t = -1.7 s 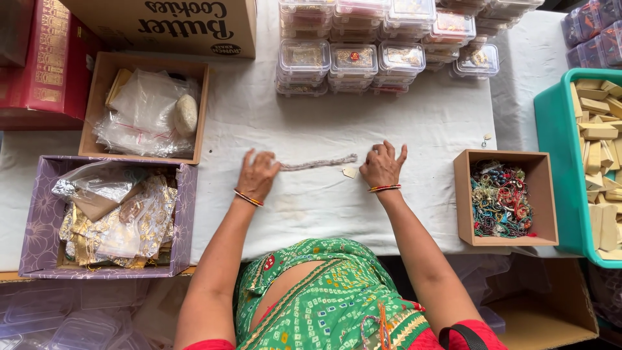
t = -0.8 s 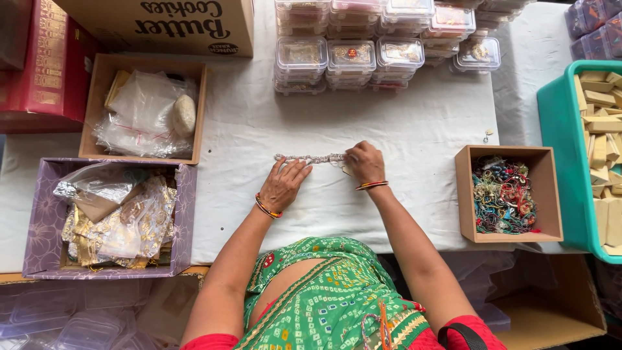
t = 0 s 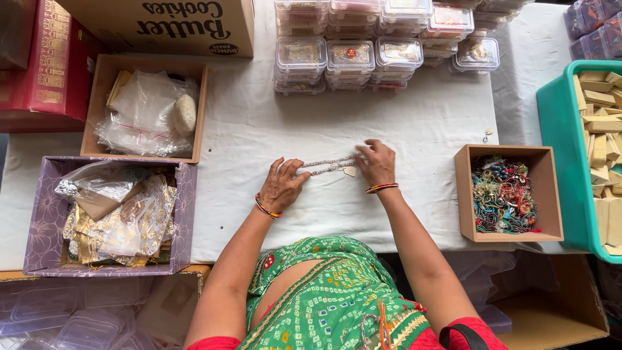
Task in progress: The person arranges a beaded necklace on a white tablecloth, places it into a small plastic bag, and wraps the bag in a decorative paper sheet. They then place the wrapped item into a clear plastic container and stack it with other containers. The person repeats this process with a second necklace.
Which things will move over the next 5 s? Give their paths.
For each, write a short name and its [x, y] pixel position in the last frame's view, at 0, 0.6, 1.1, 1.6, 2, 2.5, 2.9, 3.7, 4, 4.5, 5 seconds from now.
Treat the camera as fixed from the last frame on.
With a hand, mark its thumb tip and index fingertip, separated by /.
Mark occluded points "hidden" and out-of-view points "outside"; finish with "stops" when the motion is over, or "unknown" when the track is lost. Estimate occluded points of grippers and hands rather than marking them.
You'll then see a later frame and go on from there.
beaded necklace with tag: [328, 166] [344, 161] [347, 162] [328, 154] [325, 152] [328, 150] [329, 159] [325, 144] [316, 145] [329, 141] [333, 152]
left hand: [299, 180]/[308, 175] [312, 176]/[307, 173] [311, 171]/[305, 164] [321, 145]/[328, 145] [320, 139]/[324, 151] [325, 143]/[325, 142] [326, 142]/[335, 150] [322, 144]/[326, 133] [319, 152]/[316, 140] [327, 143]/[333, 135] [337, 160]/[332, 155]
right hand: [357, 155]/[361, 147] [379, 148]/[381, 144] [385, 150]/[387, 150] [334, 151]/[332, 145] [335, 142]/[335, 143] [327, 149]/[333, 146] [336, 141]/[337, 145] [334, 150]/[332, 149] [325, 160]/[322, 151] [335, 152]/[338, 149] [339, 162]/[341, 162]

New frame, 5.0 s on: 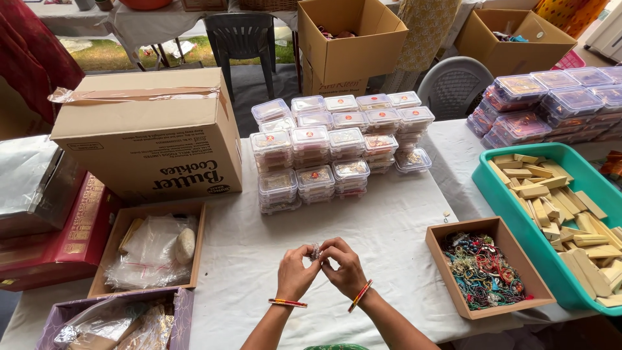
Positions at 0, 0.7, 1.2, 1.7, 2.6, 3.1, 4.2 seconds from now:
beaded necklace with tag: [315, 253] [310, 253] [309, 252] [316, 251] [320, 259] [319, 259] [308, 284]
left hand: [320, 260]/[316, 257] [317, 259]/[313, 251] [316, 257]/[313, 252] [320, 255]/[322, 250] [318, 260]/[320, 263] [318, 265]/[320, 264] [309, 282]/[295, 273]
right hand: [321, 260]/[322, 259] [322, 255]/[318, 248] [318, 256]/[320, 250] [327, 252]/[326, 253] [326, 262]/[320, 246] [324, 264]/[319, 248] [314, 280]/[306, 273]

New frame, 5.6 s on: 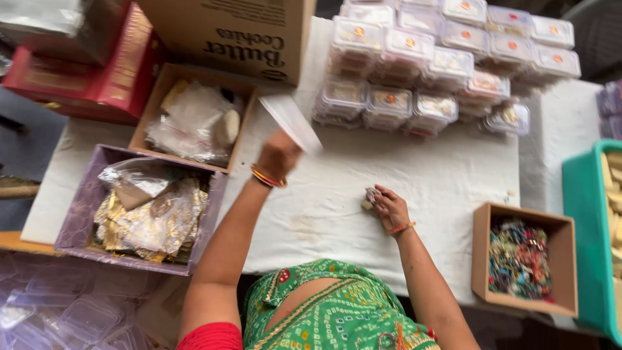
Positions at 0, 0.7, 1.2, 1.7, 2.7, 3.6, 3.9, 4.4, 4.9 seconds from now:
beaded necklace with tag: [370, 197] [371, 199] [353, 207] [351, 213] hidden [382, 199] [369, 201] [360, 201] [354, 194]
small clear plastic zip bag: [291, 123] [321, 187] [336, 189] [339, 201] [355, 197] [363, 186] [364, 186] [369, 186] [381, 181]
left hand: [301, 145]/[303, 140] [320, 211]/[324, 209] [339, 197]/[332, 191] [330, 187]/[336, 185] [351, 191]/[351, 189] [368, 199]/[350, 152] [350, 199]/[339, 154] [356, 192]/[356, 182] [357, 181]/[357, 177]
right hand: [378, 195]/[376, 185] [378, 195]/[378, 185] [352, 206]/[345, 189] [351, 213]/[342, 203] [350, 207]/[351, 202] [384, 187]/[389, 176] [381, 191]/[384, 179] [396, 188]/[401, 177] [409, 189]/[406, 179]

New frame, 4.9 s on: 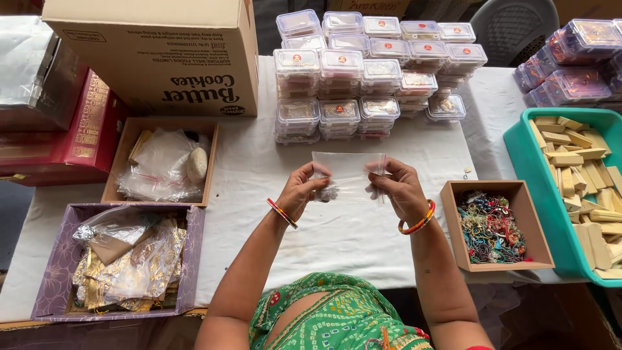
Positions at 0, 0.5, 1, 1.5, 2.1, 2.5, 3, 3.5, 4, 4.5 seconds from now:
beaded necklace with tag: [328, 192] [326, 181] [337, 191] [352, 204] [350, 187] [343, 188] [334, 208] [339, 206] hidden hidden
small clear plastic zip bag: [348, 175] [349, 177] [354, 177] [359, 184] [352, 184] [345, 185] [335, 202] [348, 193] [336, 193] [339, 195]
left hand: [328, 180]/[327, 177] [312, 177]/[319, 172] [338, 197]/[332, 193] [353, 204]/[350, 200] [346, 190]/[348, 175] [334, 194]/[340, 176] [324, 202]/[322, 199] [340, 208]/[327, 194] [335, 193]/[336, 187] [329, 198]/[328, 192]
right hand: [373, 175]/[369, 168] [384, 179]/[376, 163] [367, 169]/[370, 161] [358, 168]/[362, 160] [354, 172]/[362, 167] [350, 201]/[346, 192] [348, 194]/[347, 191] [360, 180]/[359, 177] [343, 199]/[339, 191] [347, 199]/[348, 191]

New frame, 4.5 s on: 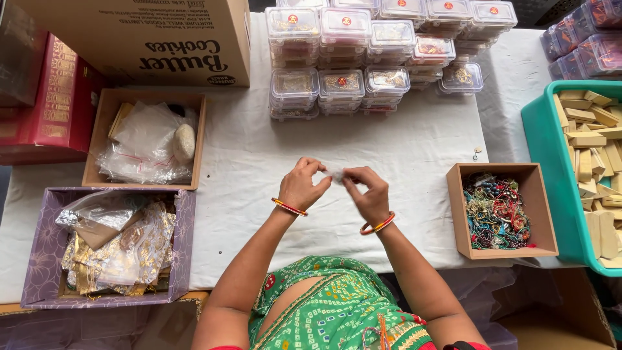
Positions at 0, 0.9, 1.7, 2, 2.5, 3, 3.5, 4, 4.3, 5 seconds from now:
small clear plastic zip bag: [335, 175] [344, 173] [348, 179] [350, 179] [348, 182] [348, 183] [341, 186] [334, 191] hidden hidden
gold patterned sheer pouch: hidden [145, 241] [146, 237] [137, 230] [287, 185] [244, 152] [279, 166] [296, 173] [291, 171] [290, 172]
left hand: [324, 177]/[323, 170] [150, 219]/[139, 210] [169, 251]/[157, 240] [139, 240]/[131, 234] [287, 163]/[286, 138] [275, 176]/[269, 163] [293, 187]/[294, 185] [315, 202]/[321, 191] [310, 209]/[313, 191] [304, 212]/[313, 190]
right hand: [343, 180]/[344, 172] [352, 173]/[351, 167] [356, 178]/[357, 172] [357, 178]/[357, 172] [359, 181]/[358, 174] [357, 182]/[356, 174] [349, 184]/[349, 177] [327, 187]/[336, 185] [322, 189]/[326, 186] [296, 198]/[288, 181]

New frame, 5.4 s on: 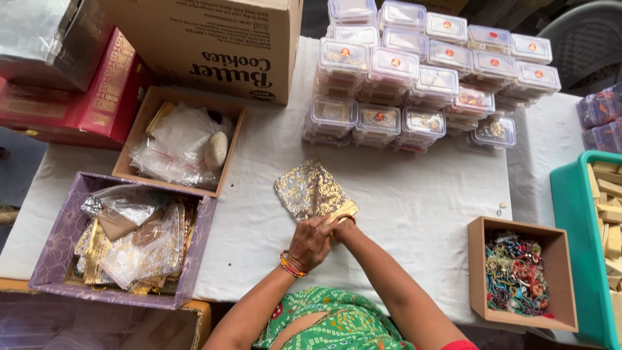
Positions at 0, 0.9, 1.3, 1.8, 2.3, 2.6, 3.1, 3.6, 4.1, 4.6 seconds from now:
gold patterned sheer pouch: [312, 192] [317, 196] [313, 202] [345, 207] [344, 216] [345, 221] [347, 225] [350, 230] [351, 228] [359, 226]
left hand: [325, 235]/[334, 219] [314, 199]/[318, 184] [295, 216]/[270, 182] [321, 219]/[324, 208] [323, 221]/[322, 193] [312, 222]/[323, 210] [329, 257]/[329, 229] [323, 233]/[331, 220] [323, 233]/[321, 222] [343, 243]/[327, 232]
right hand: [307, 203]/[301, 185] [316, 235]/[313, 218] [333, 192]/[329, 183] [374, 202]/[371, 192] [381, 205]/[377, 200] [380, 219]/[376, 211] [362, 246]/[359, 224] [376, 225]/[373, 223] [369, 220]/[370, 204] [375, 207]/[373, 197]

